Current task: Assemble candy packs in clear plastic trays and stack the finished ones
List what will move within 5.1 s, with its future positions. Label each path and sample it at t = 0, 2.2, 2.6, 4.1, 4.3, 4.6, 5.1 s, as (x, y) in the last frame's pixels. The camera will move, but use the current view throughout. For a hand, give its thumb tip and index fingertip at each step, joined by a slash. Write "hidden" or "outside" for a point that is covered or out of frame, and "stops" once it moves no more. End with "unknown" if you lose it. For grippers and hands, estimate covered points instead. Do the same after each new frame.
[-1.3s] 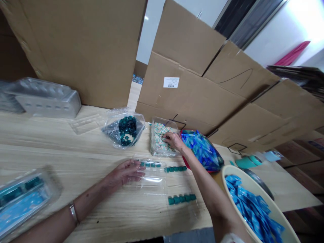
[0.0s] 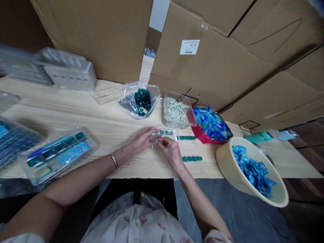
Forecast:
blue and teal pen-shaped stick: hidden hidden (200, 124) (170, 137) stops
shiny light blue candy packet: hidden hidden hidden hidden hidden (247, 151) (173, 149)
left hand: (155, 129)/(157, 129) (160, 135)/(162, 134) (160, 134)/(163, 134) (160, 136)/(163, 135) (160, 136)/(163, 136) (160, 136)/(164, 135) (158, 132)/(162, 133)
right hand: (157, 142)/(156, 142) (204, 112)/(204, 111) (211, 133)/(209, 130) unknown

